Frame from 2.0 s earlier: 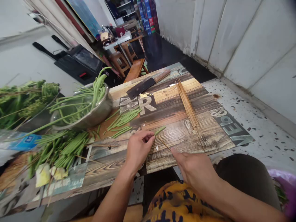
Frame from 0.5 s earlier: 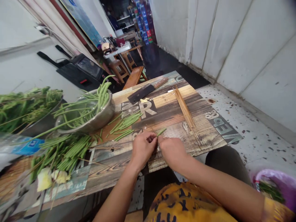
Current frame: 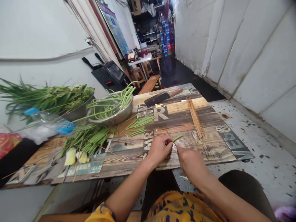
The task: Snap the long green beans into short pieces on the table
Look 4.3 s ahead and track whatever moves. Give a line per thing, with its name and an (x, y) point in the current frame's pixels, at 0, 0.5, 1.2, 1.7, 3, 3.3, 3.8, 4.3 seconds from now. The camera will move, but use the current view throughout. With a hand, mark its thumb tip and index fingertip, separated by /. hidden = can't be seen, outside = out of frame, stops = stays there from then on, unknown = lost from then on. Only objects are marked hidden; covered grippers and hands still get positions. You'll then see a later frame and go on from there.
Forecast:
bamboo skewer: (171, 138) (172, 149) (184, 156) (185, 156) (182, 155) (181, 155) (173, 145) (172, 142)
short green bean piece: (175, 140) (173, 146) (188, 163) (190, 163) (187, 164) (185, 162) (173, 146) (173, 144)
short green bean piece: hidden (140, 131) (170, 139) (170, 140) (170, 139) (170, 139) (170, 140) (171, 142)
left hand: (170, 143)/(173, 144) (137, 133)/(139, 134) (168, 141)/(169, 141) (166, 142)/(168, 142) (167, 141)/(169, 143) (167, 141)/(168, 144) (168, 141)/(170, 143) (135, 129)/(136, 128)
right hand: (183, 155)/(177, 147) (184, 156)/(178, 149) (206, 183)/(194, 167) (207, 183)/(195, 169) (206, 182)/(192, 167) (204, 184)/(191, 165) (187, 160)/(177, 148) (184, 155)/(177, 145)

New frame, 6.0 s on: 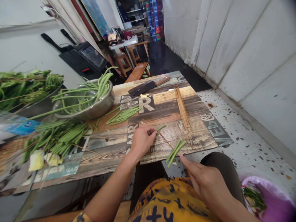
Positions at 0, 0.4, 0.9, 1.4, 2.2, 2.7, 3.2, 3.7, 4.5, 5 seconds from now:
bamboo skewer: (171, 146) (171, 147) (169, 144) (160, 134) (159, 131) (155, 133) (163, 132) (164, 135) (172, 147) (171, 147)
short green bean piece: (176, 153) (176, 153) (172, 151) (161, 136) (163, 133) (160, 135) (166, 134) (167, 138) (177, 154) (176, 153)
short green bean piece: (174, 151) (174, 151) (171, 148) (160, 134) (161, 131) (158, 133) (165, 133) (166, 136) (176, 152) (174, 151)
short green bean piece: (159, 130) (158, 130) (158, 130) (158, 131) (160, 129) (155, 132) (163, 131) (164, 134) (174, 149) (173, 149)
short green bean piece: hidden hidden hidden hidden hidden hidden hidden (130, 123) (158, 130) (158, 130)
left hand: (155, 132)/(157, 134) (155, 132)/(157, 134) (155, 132)/(158, 134) (155, 132)/(159, 134) (161, 133)/(160, 135) (156, 136)/(155, 137) (106, 124)/(112, 115) (126, 125)/(129, 125) (155, 132)/(158, 133) (155, 131)/(158, 133)

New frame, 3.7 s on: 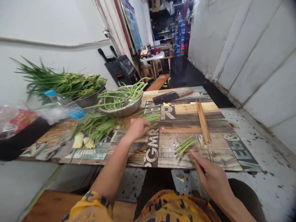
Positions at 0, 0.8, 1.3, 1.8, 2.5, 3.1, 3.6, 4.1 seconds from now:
bamboo skewer: (184, 145) (190, 158) (189, 158) (189, 158) (188, 158) (184, 152) (178, 142) (180, 144)
short green bean piece: (187, 148) (195, 167) (194, 166) (194, 166) (193, 166) (187, 159) (179, 145) (183, 149)
short green bean piece: (185, 146) (194, 164) (193, 164) (192, 163) (191, 164) (186, 157) (179, 143) (182, 147)
short green bean piece: (184, 144) (192, 161) (191, 161) (190, 161) (190, 161) (185, 154) (178, 141) (181, 145)
short green bean piece: (152, 126) (178, 139) (177, 138) (178, 139) (178, 139) (177, 139) (176, 140) (180, 143)
left hand: (148, 128)/(150, 128) (175, 139)/(177, 141) (175, 139)/(177, 141) (175, 139)/(177, 142) (175, 139)/(177, 142) (175, 140)/(177, 143) (169, 136)/(173, 137) unknown
right hand: (198, 163)/(191, 151) (212, 188)/(200, 172) (210, 187)/(197, 170) (210, 187)/(197, 170) (208, 188)/(195, 170) (201, 177)/(190, 162) (189, 157)/(183, 149) (192, 159)/(185, 150)

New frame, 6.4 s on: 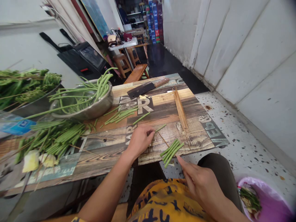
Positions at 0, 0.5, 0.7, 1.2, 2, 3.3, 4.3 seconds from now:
bamboo skewer: (169, 146) (168, 146) (167, 146) (161, 135) (164, 138) (170, 147) (171, 147)
short green bean piece: (173, 154) (172, 154) (171, 152) (163, 140) (169, 143) (176, 154) (176, 155)
short green bean piece: (172, 152) (171, 152) (170, 150) (163, 138) (167, 141) (174, 152) (174, 153)
short green bean piece: (171, 150) (170, 150) (169, 149) (162, 137) (166, 139) (173, 150) (173, 151)
short green bean piece: (169, 148) (168, 147) (168, 146) (161, 135) (165, 137) (171, 148) (172, 149)
short green bean piece: (158, 130) (158, 130) (158, 130) (160, 131) (163, 136) (170, 146) (170, 146)
short green bean piece: (142, 118) (142, 118) (142, 118) (142, 118) (141, 117) (160, 130) (160, 130)
left hand: (153, 132)/(156, 133) (154, 132)/(157, 134) (154, 132)/(157, 134) (156, 133)/(159, 135) (139, 119)/(141, 118) (156, 133)/(159, 134) (156, 132)/(159, 134)
right hand: (186, 170)/(177, 158) (186, 168)/(175, 156) (184, 166)/(174, 154) (174, 150)/(167, 142) (179, 154)/(171, 145) (189, 169)/(179, 157) (189, 170)/(179, 157)

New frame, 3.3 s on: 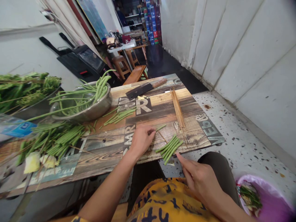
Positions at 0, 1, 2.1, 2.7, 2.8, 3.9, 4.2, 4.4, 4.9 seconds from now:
bamboo skewer: (168, 146) (169, 146) (168, 145) (168, 146) (168, 146) (163, 137) (161, 133) stops
short green bean piece: (173, 152) (173, 153) (173, 152) (173, 153) (173, 153) (166, 143) (164, 138) stops
short green bean piece: (172, 150) (172, 151) (172, 150) (172, 151) (172, 151) (166, 141) (163, 136) stops
short green bean piece: (170, 149) (170, 149) (170, 148) (170, 149) (170, 149) (165, 140) (162, 135) stops
short green bean piece: (169, 147) (169, 147) (169, 146) (169, 148) (169, 148) (164, 138) (161, 134) stops
short green bean piece: (167, 145) (168, 145) (167, 145) (168, 145) (167, 145) (163, 137) (161, 132) stops
left hand: (154, 132)/(156, 133) (154, 132)/(157, 133) (154, 132)/(157, 133) (154, 131)/(157, 133) (154, 131)/(157, 133) (156, 132)/(159, 134) (155, 131)/(160, 133) (135, 119)/(139, 117) (123, 119)/(124, 120)
right hand: (186, 166)/(176, 155) (186, 167)/(176, 155) (186, 166)/(176, 154) (186, 168)/(176, 156) (186, 168)/(176, 156) (178, 156)/(170, 146) (172, 148)/(166, 140) stops

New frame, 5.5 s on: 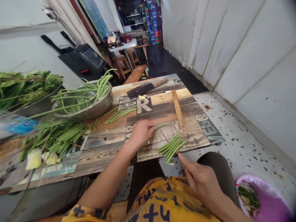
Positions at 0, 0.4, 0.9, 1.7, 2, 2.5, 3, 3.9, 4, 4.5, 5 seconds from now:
right hand: (187, 167)/(179, 155) (185, 166)/(176, 154) stops

